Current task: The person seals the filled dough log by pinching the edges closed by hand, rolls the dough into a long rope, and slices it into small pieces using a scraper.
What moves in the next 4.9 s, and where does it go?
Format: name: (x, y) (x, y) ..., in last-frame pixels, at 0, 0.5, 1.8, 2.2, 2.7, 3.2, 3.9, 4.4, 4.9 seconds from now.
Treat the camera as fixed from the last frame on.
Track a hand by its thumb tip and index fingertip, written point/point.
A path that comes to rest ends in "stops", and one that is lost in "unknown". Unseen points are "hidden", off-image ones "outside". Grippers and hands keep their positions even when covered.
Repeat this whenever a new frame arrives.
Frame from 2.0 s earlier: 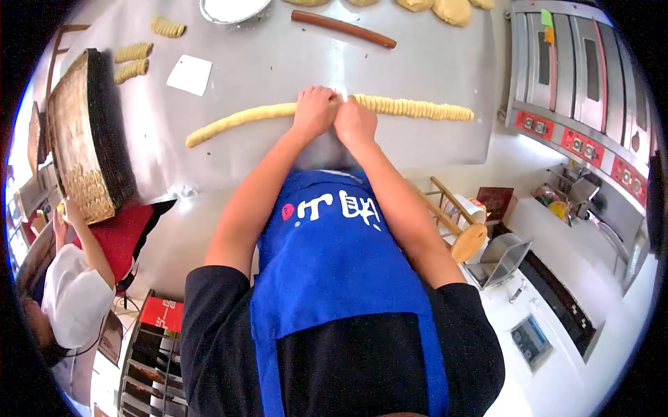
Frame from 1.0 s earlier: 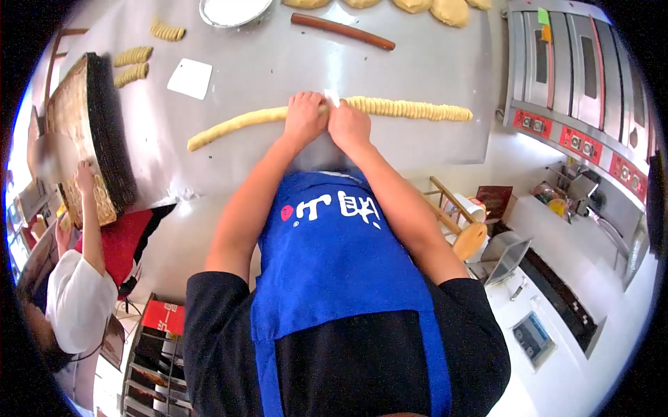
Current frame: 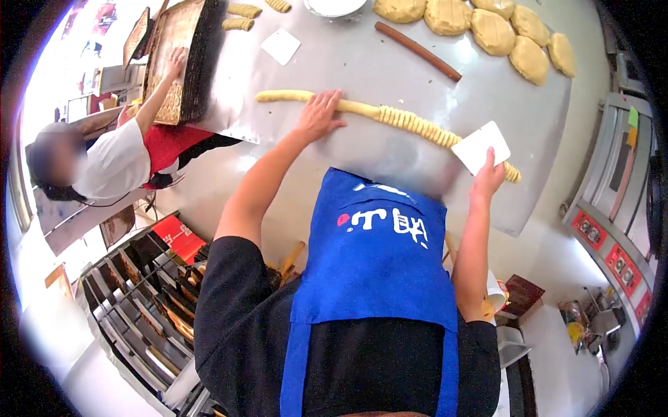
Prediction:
white plastic dough scraper: (481, 148) (440, 162) (386, 118) (375, 111) (380, 105) (372, 105) (367, 101) (391, 123) (396, 128)
left hand: (346, 121)/(339, 91) (301, 123)/(293, 98) (374, 114)/(374, 105) (372, 114)/(373, 108) (370, 107)/(370, 103) (366, 108)/(367, 105) (361, 106)/(363, 99) (362, 120)/(369, 100) (376, 117)/(386, 96)
right hand: (492, 149)/(487, 147) (449, 164)/(452, 162) (384, 128)/(388, 133) (370, 124)/(371, 129) (376, 115)/(379, 124) (367, 115)/(370, 120) (362, 113)/(366, 115) (393, 123)/(398, 124) (399, 128)/(405, 128)

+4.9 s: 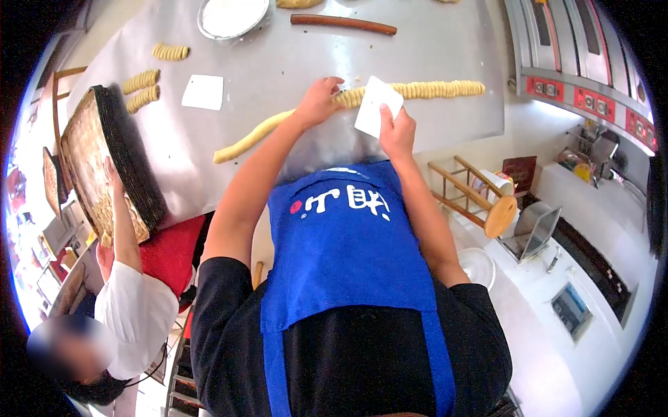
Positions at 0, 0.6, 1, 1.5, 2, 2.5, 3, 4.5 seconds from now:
long yellow dough rope: (334, 101) (322, 102) (316, 95) (322, 105) (324, 105) (317, 106) (323, 105) (316, 108)
white plastic dough scraper: (378, 106) (377, 107) (375, 105) (374, 105) (363, 109) (353, 109) (359, 99) (326, 101)
left hand: (343, 106)/(342, 81) (321, 111)/(316, 94) (319, 102)/(315, 90) (329, 115)/(321, 89) (334, 110)/(318, 86) (296, 132)/(276, 118) (326, 117)/(322, 98) (319, 107)/(317, 102)
right hand: (383, 105)/(384, 102) (383, 106)/(384, 103) (381, 102)/(382, 98) (379, 103)/(380, 99) (369, 106)/(370, 101) (358, 106)/(361, 102) (360, 105)/(366, 98) (330, 118)/(336, 116)

